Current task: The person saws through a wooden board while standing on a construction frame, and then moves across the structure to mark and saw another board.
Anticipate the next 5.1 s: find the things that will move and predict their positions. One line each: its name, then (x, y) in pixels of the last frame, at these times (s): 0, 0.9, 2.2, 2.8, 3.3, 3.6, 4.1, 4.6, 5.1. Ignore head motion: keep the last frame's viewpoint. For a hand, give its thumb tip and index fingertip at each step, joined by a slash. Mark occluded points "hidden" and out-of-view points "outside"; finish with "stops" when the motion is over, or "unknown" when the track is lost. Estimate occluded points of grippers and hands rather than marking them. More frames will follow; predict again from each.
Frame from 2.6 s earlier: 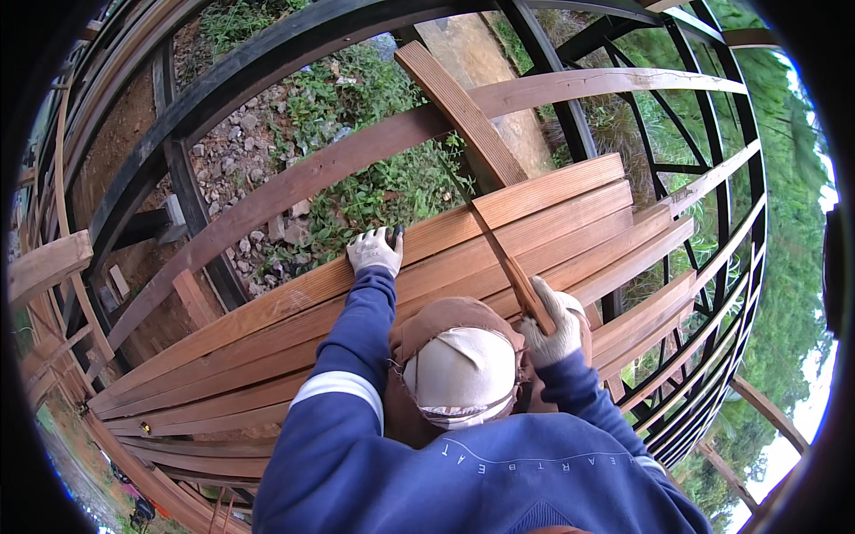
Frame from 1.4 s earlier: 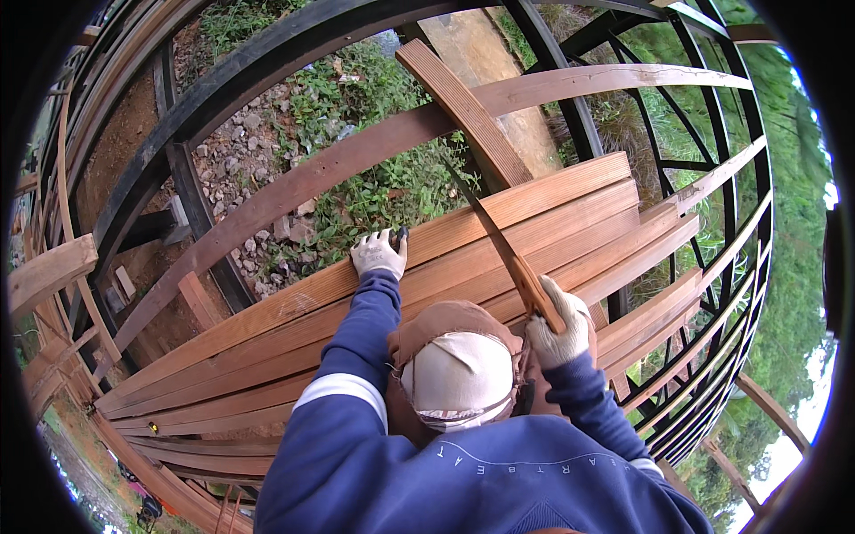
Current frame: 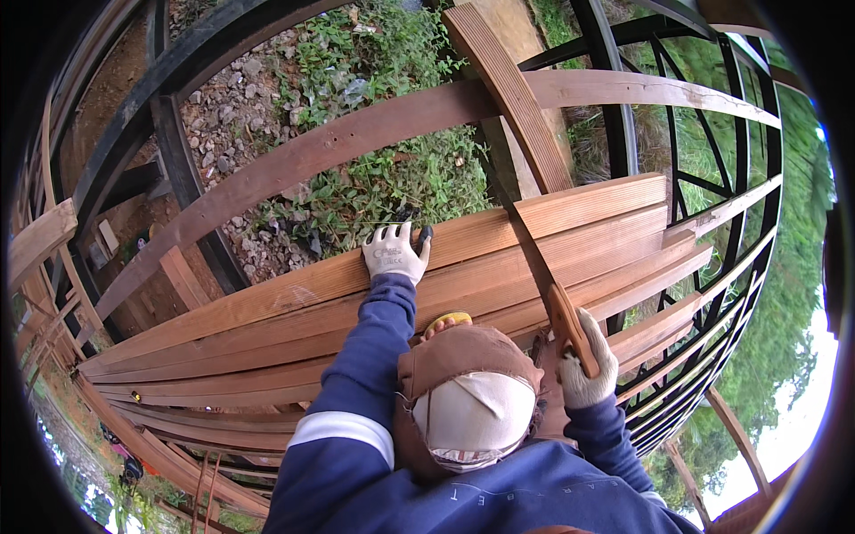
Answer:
hand saw with wooden handle: (544, 278) (563, 338) (517, 209) (541, 285) (543, 288) (521, 216) (520, 210) (520, 215) (531, 251)
right hand: (571, 351)/(581, 311) (584, 397)/(594, 360) (546, 291)/(555, 261) (566, 354)/(576, 319) (569, 364)/(577, 328) (543, 293)/(555, 262) (539, 281)/(550, 252) (543, 296)/(554, 262) (553, 325)/(565, 286)

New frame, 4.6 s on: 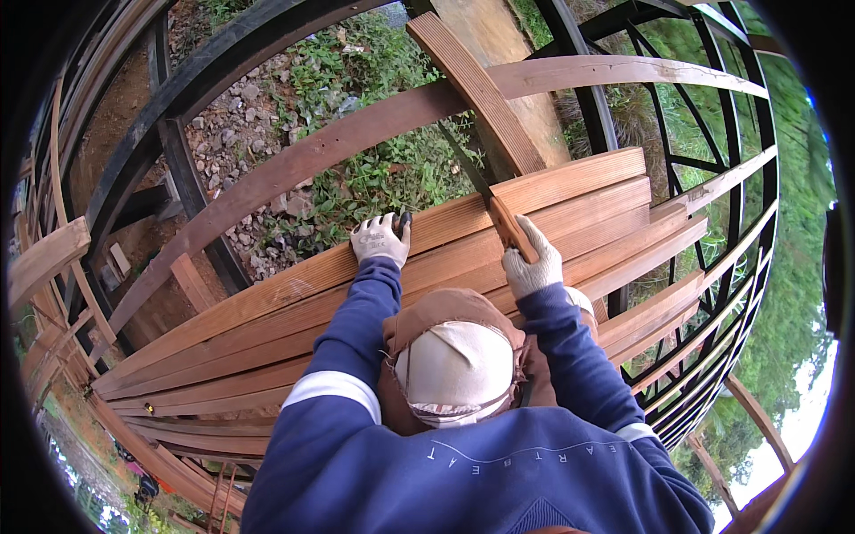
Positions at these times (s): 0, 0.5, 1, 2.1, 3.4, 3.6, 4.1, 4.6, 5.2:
hand saw with wooden handle: (486, 192) (500, 223) (500, 230) (509, 246) (538, 294) (512, 243) (664, 346) (733, 337) (703, 337)
long grooved wooden board: (330, 268) (329, 272) (326, 273) (320, 275) (324, 273) (324, 272) (323, 259) (387, 234) (430, 204)
left hand: (405, 225)/(390, 221) (399, 227)/(386, 219) (399, 228)/(384, 221) (407, 233)/(380, 217) (409, 231)/(382, 222) (408, 228)/(381, 222) (391, 224)/(370, 220) (385, 226)/(365, 226) (351, 214)/(338, 224)
right hand: (519, 266)/(527, 233) (531, 292)/(538, 252) (528, 294)/(534, 255) (542, 311)/(547, 272) (569, 358)/(573, 319) (542, 311)/(547, 272) (656, 427)/(679, 391) (714, 407)/(740, 372) (684, 402)/(699, 386)

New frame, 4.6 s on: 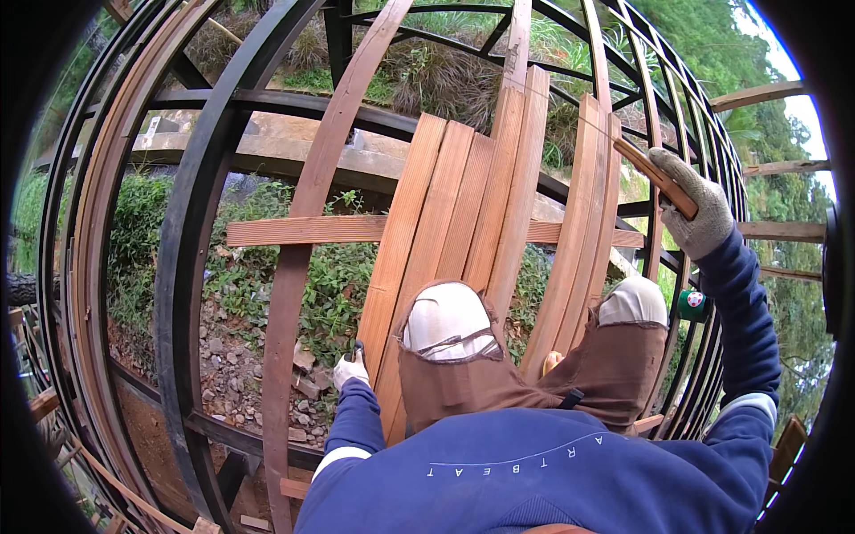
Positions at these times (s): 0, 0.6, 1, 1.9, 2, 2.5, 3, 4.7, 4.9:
hand saw with wooden handle: (617, 143) (608, 167) (590, 147) (495, 133) (466, 154) (452, 178) (476, 179) (380, 176) (474, 182)
long grooved wooden board: (369, 350) (379, 296) (374, 326) (353, 362) (352, 354) (357, 355) (357, 349) (359, 337) (361, 344)
left hand: (361, 348)/(353, 359) (343, 358)/(344, 369) (338, 367)/(343, 380) (360, 272)/(351, 282) (363, 271)/(351, 280) (372, 275)/(357, 285) (366, 265)/(354, 279) (371, 258)/(361, 272) (368, 263)/(359, 280)
right hand: (676, 207)/(659, 156) (650, 232)/(656, 197) (647, 198)/(642, 169) (583, 155)/(560, 120) (557, 164)/(526, 131) (531, 186)/(497, 160) (559, 183)/(519, 155) (448, 184)/(432, 165) (555, 182)/(517, 156)

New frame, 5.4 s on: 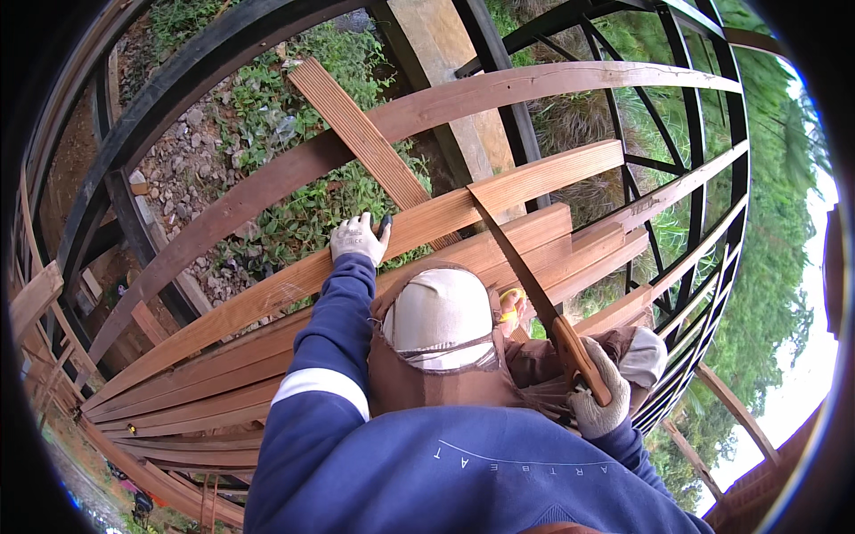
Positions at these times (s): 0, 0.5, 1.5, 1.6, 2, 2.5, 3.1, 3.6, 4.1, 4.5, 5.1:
hand saw with wooden handle: (544, 307) (543, 308) (540, 303) (515, 253) (536, 300) (542, 304) (514, 254) (515, 256) (509, 252) (542, 315) (530, 290)
right hand: (580, 387)/(588, 342) (579, 385)/(587, 342) (579, 381)/(585, 338) (550, 320)/(556, 282) (566, 357)/(573, 318) (583, 381)/(590, 336) (544, 315)/(551, 284) (549, 317)/(557, 283) (538, 313)/(546, 279) (572, 375)/(579, 340) (564, 347)/(568, 310)

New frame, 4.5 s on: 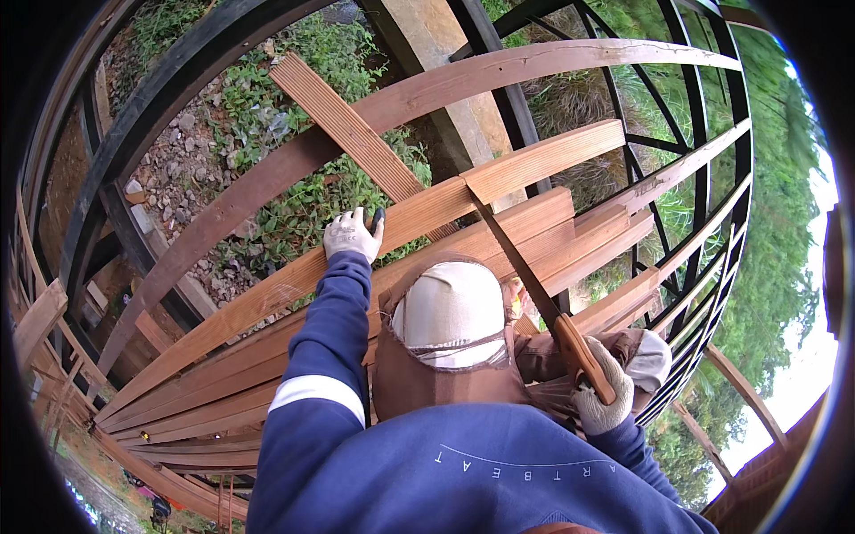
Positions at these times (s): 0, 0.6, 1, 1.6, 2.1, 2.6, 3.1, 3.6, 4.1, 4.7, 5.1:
hand saw with wooden handle: (544, 304) (530, 278) (545, 302) (519, 254) (529, 273) (529, 276) (535, 283) (545, 298) (547, 306) (516, 253) (545, 309)
right hand: (577, 367)/(583, 330) (568, 338)/(570, 298) (590, 378)/(593, 335) (562, 317)/(563, 281) (570, 342)/(574, 302) (567, 343)/(572, 306) (580, 353)/(582, 315) (584, 360)/(587, 322) (589, 382)/(595, 339) (551, 312)/(555, 278) (584, 380)/(587, 343)

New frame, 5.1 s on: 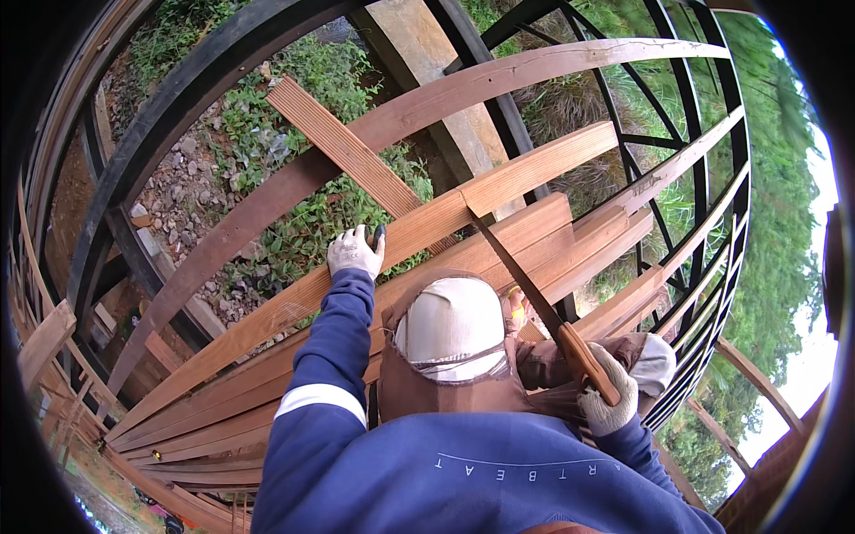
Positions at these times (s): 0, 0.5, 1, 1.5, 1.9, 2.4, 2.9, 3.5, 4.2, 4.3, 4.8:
hand saw with wooden handle: (546, 314) (535, 291) (481, 216) (499, 251) (498, 233) (497, 228) (496, 230) (503, 251) (521, 279) (498, 230) (521, 275)
long grooved wooden board: (310, 291) (308, 294) (378, 304) (384, 351) stops
short wooden board end piece: hidden hidden hidden (546, 164) (555, 168) (556, 170) (554, 169) (543, 164) (542, 165) (548, 174) (534, 149)
left hand: (381, 236)/(361, 231) (380, 233)/(360, 233) (388, 209)/(373, 202) (516, 193)/(489, 168) (519, 192)/(490, 167) (524, 190)/(492, 170) (523, 191)/(491, 174) (517, 191)/(485, 173) (514, 189)/(481, 173) (522, 197)/(491, 177) (519, 175)/(483, 161)
right hand: (590, 382)/(590, 345) (579, 357)/(581, 320) (498, 256)/(502, 229) (516, 303)/(521, 268) (506, 271)/(514, 243) (505, 263)/(512, 233) (502, 264)/(509, 240) (523, 308)/(530, 275) (542, 334)/(548, 295) (505, 260)/(509, 239) (547, 334)/(549, 290)

